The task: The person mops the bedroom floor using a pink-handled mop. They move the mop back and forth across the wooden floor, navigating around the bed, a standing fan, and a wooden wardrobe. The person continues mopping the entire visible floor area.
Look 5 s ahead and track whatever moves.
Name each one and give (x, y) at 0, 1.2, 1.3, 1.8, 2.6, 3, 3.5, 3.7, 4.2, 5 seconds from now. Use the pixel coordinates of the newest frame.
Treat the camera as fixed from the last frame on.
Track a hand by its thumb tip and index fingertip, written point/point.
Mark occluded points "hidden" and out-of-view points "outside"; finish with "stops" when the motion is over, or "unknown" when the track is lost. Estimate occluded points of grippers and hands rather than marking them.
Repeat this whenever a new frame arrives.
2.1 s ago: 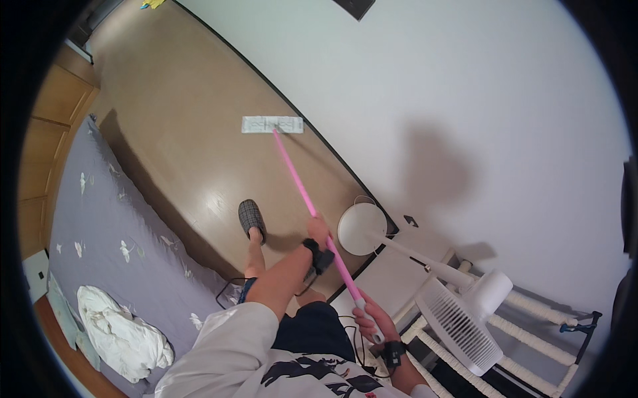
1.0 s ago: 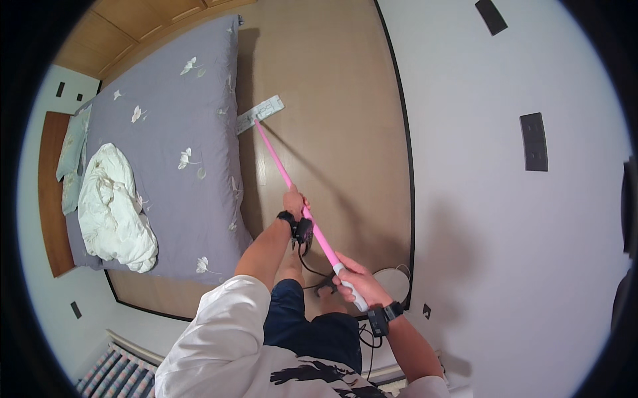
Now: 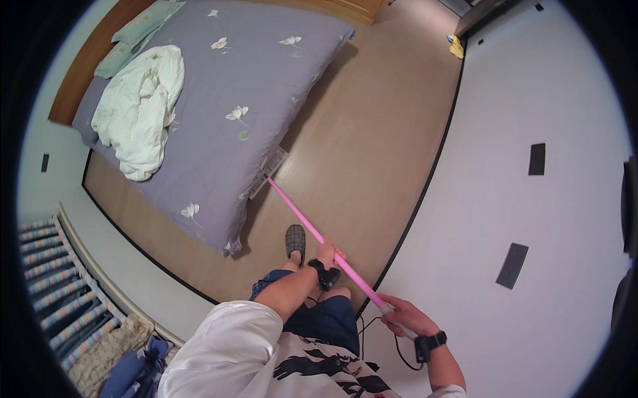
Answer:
pink-handled flat mop: (308, 225) (304, 272) (307, 274) (297, 293) (349, 236) (374, 156) (368, 128) (403, 148) (401, 114) (439, 165)
left hand: (325, 234)/(333, 245) (327, 260)/(338, 261) (332, 261)/(343, 263) (323, 272)/(335, 272) (384, 227)/(380, 227) (394, 167)/(398, 173) (381, 154)/(385, 158) (415, 173)/(420, 180) (412, 146)/(416, 153) (442, 198)/(441, 206)
right hand: (387, 318)/(378, 297) (410, 315)/(392, 298) (418, 315)/(399, 299) (405, 315)/(386, 302) (473, 226)/(453, 224) (475, 204)/(455, 191) (460, 181)/(441, 170) (493, 209)/(475, 199) (487, 162)/(468, 155) (505, 237)/(491, 226)

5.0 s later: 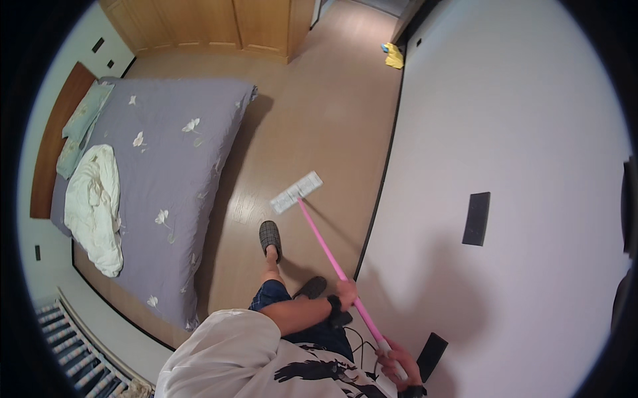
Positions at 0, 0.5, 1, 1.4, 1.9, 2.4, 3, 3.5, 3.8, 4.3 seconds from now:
pink-handled flat mop: (331, 259) (326, 204) (328, 213) (358, 301) (373, 197) (354, 199) (335, 120) (310, 93) (341, 106) (301, 53)
left hand: (352, 280)/(353, 288) (345, 237)/(342, 241) (339, 245)/(336, 249) (360, 331)/(358, 335) (368, 236)/(365, 236) (361, 235)/(359, 241) (354, 152)/(354, 160) (331, 129)/(330, 132) (365, 139)/(366, 143) (326, 73)/(330, 77)
right hand: (389, 355)/(380, 336) (364, 298)/(359, 280) (355, 311)/(351, 290) outside/(368, 384) (379, 283)/(376, 268) (385, 292)/(378, 276) (386, 169)/(378, 165) (368, 111)/(358, 113) (416, 120)/(405, 127) (362, 48)/(355, 56)

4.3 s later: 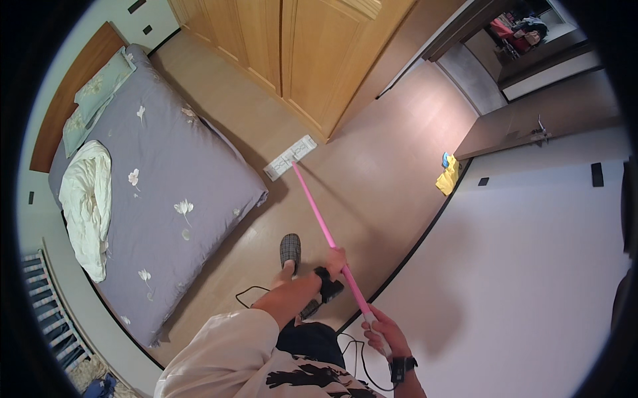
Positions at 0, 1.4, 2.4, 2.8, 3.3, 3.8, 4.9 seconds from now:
pink-handled flat mop: (322, 224) (261, 131) (293, 125) (248, 87) (282, 107) (279, 95) (232, 67)
left hand: (344, 249)/(344, 256) (287, 151)/(290, 156) (303, 147)/(318, 151) (254, 108)/(262, 109) (295, 135)/(309, 138) (293, 117)/(311, 122) (244, 90)/(255, 88)
right hand: (373, 325)/(368, 306) (330, 165)/(320, 164) (365, 151)/(349, 151) (289, 99)/(280, 101) (354, 119)/(342, 125) (350, 98)/(339, 107) (274, 56)/(265, 62)

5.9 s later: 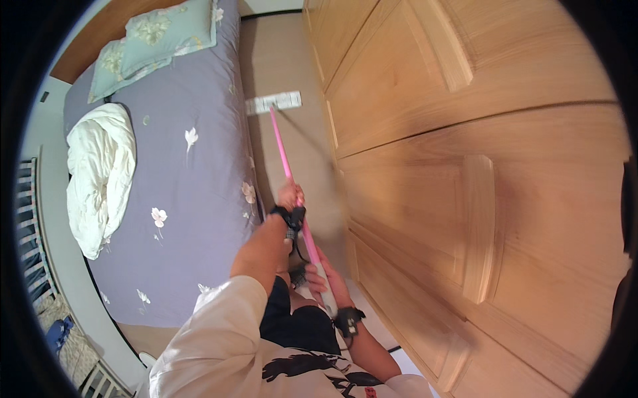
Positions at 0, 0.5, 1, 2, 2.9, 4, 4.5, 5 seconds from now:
pink-handled flat mop: (286, 166) (294, 212) (262, 91) (279, 93) (264, 42) (274, 21) (306, 101) (297, 48)
left hand: (287, 176)/(297, 189) (301, 220)/(313, 233) (270, 112)/(277, 123) (288, 122)/(296, 131) (264, 66)/(272, 72) (275, 41)/(280, 48) (309, 126)/(314, 137) (300, 74)/(305, 82)
right hand: (325, 262)/(315, 247) (349, 317)/(338, 298) (289, 152)/(283, 144) (322, 157)/(313, 150) (275, 73)/(265, 74) (286, 37)/(282, 38) (336, 166)/(328, 158) (321, 78)/(314, 78)

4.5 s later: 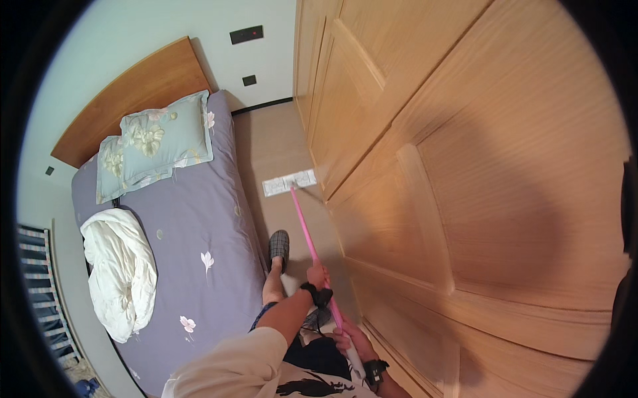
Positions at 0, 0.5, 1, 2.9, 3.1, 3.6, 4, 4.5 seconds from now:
pink-handled flat mop: (310, 244) (293, 182) (278, 129) (273, 258) (303, 312) (316, 302) (308, 261) (330, 318)
left hand: (316, 256)/(322, 268) (300, 199)/(306, 209) (283, 147)/(289, 155) (279, 262)/(290, 271) (308, 313)/(318, 321) (322, 305)/(331, 316) (308, 262)/(316, 273) (327, 314)/(335, 324)
right hand: (343, 322)/(336, 309) (321, 243)/(314, 234) (297, 169)/(293, 166) (310, 327)/(303, 314) (344, 381)/(338, 368) (357, 376)/(349, 363) (340, 344)/(333, 328) (360, 394)/(353, 381)

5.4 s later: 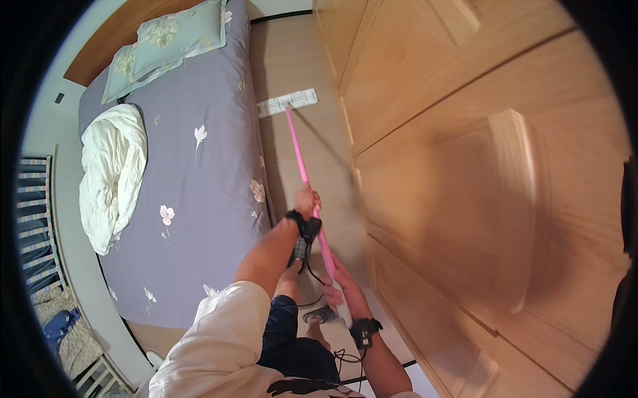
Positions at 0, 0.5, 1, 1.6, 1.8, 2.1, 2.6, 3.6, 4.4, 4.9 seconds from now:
pink-handled flat mop: (302, 167) (286, 193) (335, 314) (338, 246) (337, 244) (349, 290) (360, 340) (361, 353) (342, 343) (376, 364)
left hand: (305, 180)/(314, 194) (289, 201)/(301, 214) (338, 314)/(348, 323) (344, 257)/(343, 257) (340, 252)/(339, 255) (342, 280)/(344, 288) (351, 328)/(356, 337) (355, 348)/(362, 354) (339, 328)/(349, 335) (373, 352)/(381, 360)
right hand: (337, 271)/(329, 254) (330, 291)/(322, 276) (386, 395)/(378, 382) (372, 351)/(364, 334) (368, 349)/(362, 332) (371, 381)/(366, 367) outside outside outside/(373, 392) outside

